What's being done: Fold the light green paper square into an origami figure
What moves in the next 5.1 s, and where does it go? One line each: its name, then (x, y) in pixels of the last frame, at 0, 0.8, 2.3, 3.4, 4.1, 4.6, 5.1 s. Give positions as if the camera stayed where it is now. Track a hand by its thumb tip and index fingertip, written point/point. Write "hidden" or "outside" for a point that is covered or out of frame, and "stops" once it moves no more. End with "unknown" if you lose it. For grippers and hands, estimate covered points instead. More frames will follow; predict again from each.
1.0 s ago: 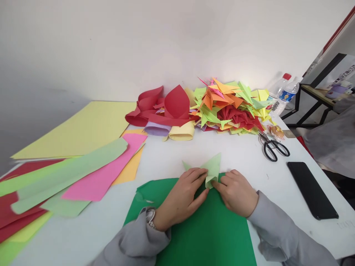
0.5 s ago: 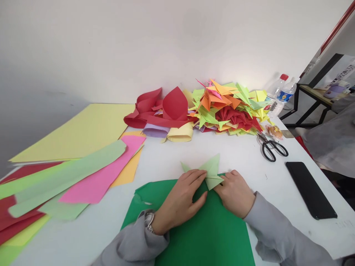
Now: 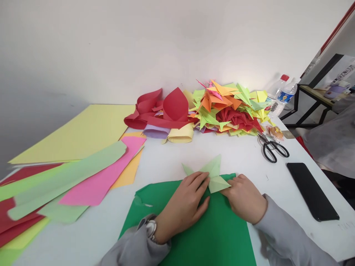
left hand: (208, 196)/(215, 180) (215, 205)/(219, 179) (217, 206)/(218, 178) (210, 190)/(215, 176) (212, 190)/(218, 177) (213, 197)/(213, 179) (207, 195)/(211, 187)
right hand: (230, 194)/(224, 196) (233, 188)/(230, 195) (225, 178)/(217, 173) (218, 180)/(219, 184) (226, 179)/(222, 180) (228, 185)/(218, 176) (225, 176)/(215, 177)

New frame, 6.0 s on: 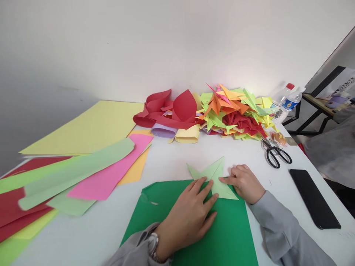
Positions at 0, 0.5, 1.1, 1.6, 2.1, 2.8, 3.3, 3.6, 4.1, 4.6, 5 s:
left hand: (214, 211)/(219, 197) (215, 209)/(217, 194) (220, 210)/(223, 191) (222, 226)/(228, 195) (241, 263)/(244, 209) (235, 236)/(239, 204) (238, 251)/(243, 213) (238, 253)/(244, 213) (228, 221)/(231, 203) (222, 215)/(223, 204) (216, 203)/(220, 193)
right hand: (228, 178)/(219, 179) (229, 176)/(221, 179) (228, 180)/(220, 182) (224, 186)/(218, 181) (226, 181)/(217, 183) (227, 181)/(217, 183) (226, 179)/(217, 183) (225, 180)/(218, 183) (225, 181)/(218, 183) (221, 187)/(218, 183) (219, 192)/(217, 182)

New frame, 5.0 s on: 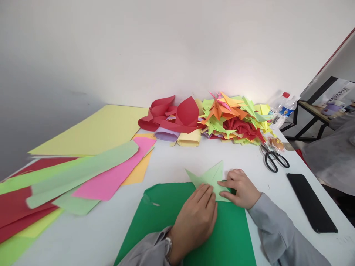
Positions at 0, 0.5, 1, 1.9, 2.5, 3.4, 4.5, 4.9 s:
light green folded origami paper: (212, 180) (212, 180) (214, 177) (213, 176) (215, 176) (220, 188) (218, 186) (218, 178)
left hand: (216, 205)/(219, 195) (223, 215)/(221, 208) (219, 207)/(219, 187) (208, 187)/(207, 177) (206, 189)/(214, 184) (209, 189)/(216, 187) (207, 190)/(213, 177) (202, 184)/(206, 171)
right hand: (219, 194)/(217, 185) (220, 194)/(218, 185) (221, 190)/(218, 185) (223, 191)/(220, 181) (222, 190)/(218, 184) (221, 193)/(214, 195) (219, 197)/(213, 197) (230, 179)/(223, 175)

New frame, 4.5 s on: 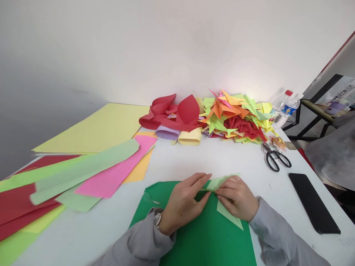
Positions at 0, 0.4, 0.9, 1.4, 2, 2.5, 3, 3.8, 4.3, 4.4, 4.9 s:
light green folded origami paper: (218, 185) (219, 177) (216, 178) (212, 186) (211, 206) (210, 204) (207, 202) (205, 199) (207, 199) (208, 199) (211, 191)
left hand: (207, 189)/(213, 176) (203, 183)/(206, 170) (215, 200)/(223, 190) (210, 195)/(224, 191) (220, 201)/(219, 189) (217, 199)/(215, 188) (218, 197)/(216, 183) (216, 188)/(212, 180) (215, 186)/(210, 178) (216, 185)/(211, 178) (213, 183)/(207, 169)
right hand: (219, 196)/(214, 196) (230, 178)/(224, 174) (220, 196)/(211, 184) (229, 189)/(224, 186) (224, 204)/(214, 199) (228, 204)/(215, 197) (223, 198)/(219, 198) (223, 202)/(216, 192) (220, 200)/(216, 194) (219, 197)/(214, 196) (223, 190)/(220, 186)

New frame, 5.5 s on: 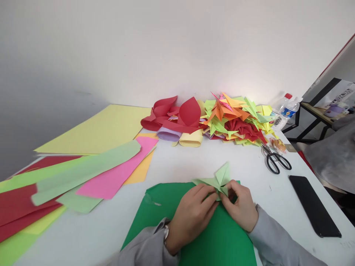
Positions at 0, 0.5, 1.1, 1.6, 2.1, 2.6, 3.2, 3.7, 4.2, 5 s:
light green folded origami paper: (219, 183) (215, 181) (218, 178) (216, 176) (217, 177) (217, 176) (215, 174) stops
left hand: (218, 200)/(220, 201) (207, 189)/(213, 191) (216, 203)/(219, 194) (218, 209)/(220, 191) (219, 208)/(217, 192) (224, 208)/(217, 192) (222, 208)/(218, 185) (216, 200)/(212, 186) (213, 200)/(213, 192) (214, 202)/(219, 189)
right hand: (222, 194)/(225, 198) (219, 200)/(216, 191) (226, 196)/(220, 189) (224, 193)/(218, 182) (225, 196)/(218, 180) stops

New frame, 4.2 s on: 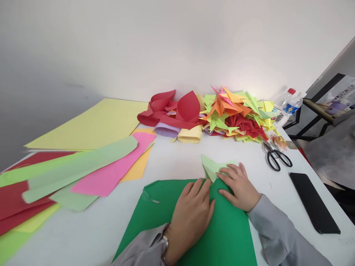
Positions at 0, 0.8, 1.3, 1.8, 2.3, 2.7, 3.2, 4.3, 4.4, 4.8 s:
left hand: (213, 197)/(213, 189) (214, 199)/(219, 187) (216, 204)/(214, 185) (216, 203)/(213, 185) (216, 199)/(209, 181) (216, 199)/(207, 183) (214, 196)/(207, 182) (202, 191)/(212, 177) (216, 202)/(214, 184) (212, 195)/(213, 181)
right hand: (220, 190)/(216, 175) (221, 190)/(216, 175) (221, 190)/(216, 175) (221, 190)/(216, 175) (217, 192)/(214, 173) (217, 192)/(214, 173) (217, 192)/(213, 172) (215, 198)/(212, 176) stops

